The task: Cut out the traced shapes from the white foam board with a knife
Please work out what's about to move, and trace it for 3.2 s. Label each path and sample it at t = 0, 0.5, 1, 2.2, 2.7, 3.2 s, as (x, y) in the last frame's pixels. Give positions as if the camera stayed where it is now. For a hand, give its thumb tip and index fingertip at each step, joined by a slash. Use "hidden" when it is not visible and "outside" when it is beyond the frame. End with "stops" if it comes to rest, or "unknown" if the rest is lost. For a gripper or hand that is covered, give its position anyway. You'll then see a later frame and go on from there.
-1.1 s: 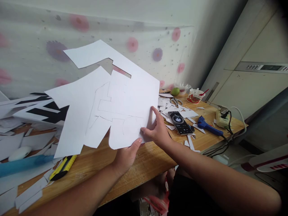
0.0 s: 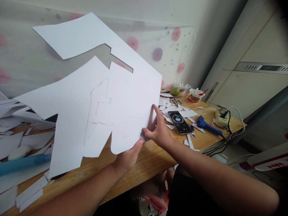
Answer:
large white foam board with traced shapes: (109, 95) (111, 96) (115, 99) (127, 101) (121, 96) (115, 98)
left hand: (142, 139)/(139, 129) (143, 140)/(140, 128) (139, 136)/(134, 124) (142, 139)/(140, 128) unknown
right hand: (143, 130)/(153, 105) (144, 128)/(155, 103) (143, 128)/(155, 104) (147, 131)/(145, 108) (148, 124)/(153, 105) (142, 126)/(154, 105)

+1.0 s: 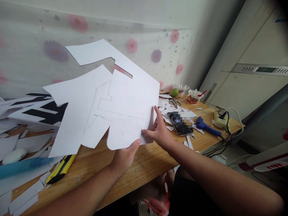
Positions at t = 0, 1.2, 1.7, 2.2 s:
large white foam board with traced shapes: (115, 100) (127, 102) (120, 98) (114, 100)
left hand: (138, 138)/(134, 125) (142, 141)/(139, 130) unknown
right hand: (143, 130)/(154, 105) (146, 133)/(145, 110) (147, 126)/(152, 107) (142, 128)/(153, 106)

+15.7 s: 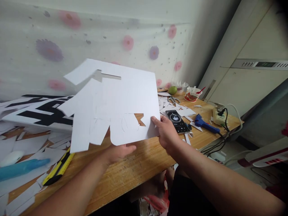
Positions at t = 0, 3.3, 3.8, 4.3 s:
large white foam board with traced shapes: (118, 103) (131, 169) (132, 148) (132, 148)
white foam board offcut: hidden (141, 96) (141, 96) (145, 77)
left hand: (138, 144)/(137, 129) (89, 145)/(92, 142) (103, 140)/(104, 137) (101, 141)/(101, 139)
right hand: (150, 115)/(153, 117) (154, 136)/(155, 137) unknown

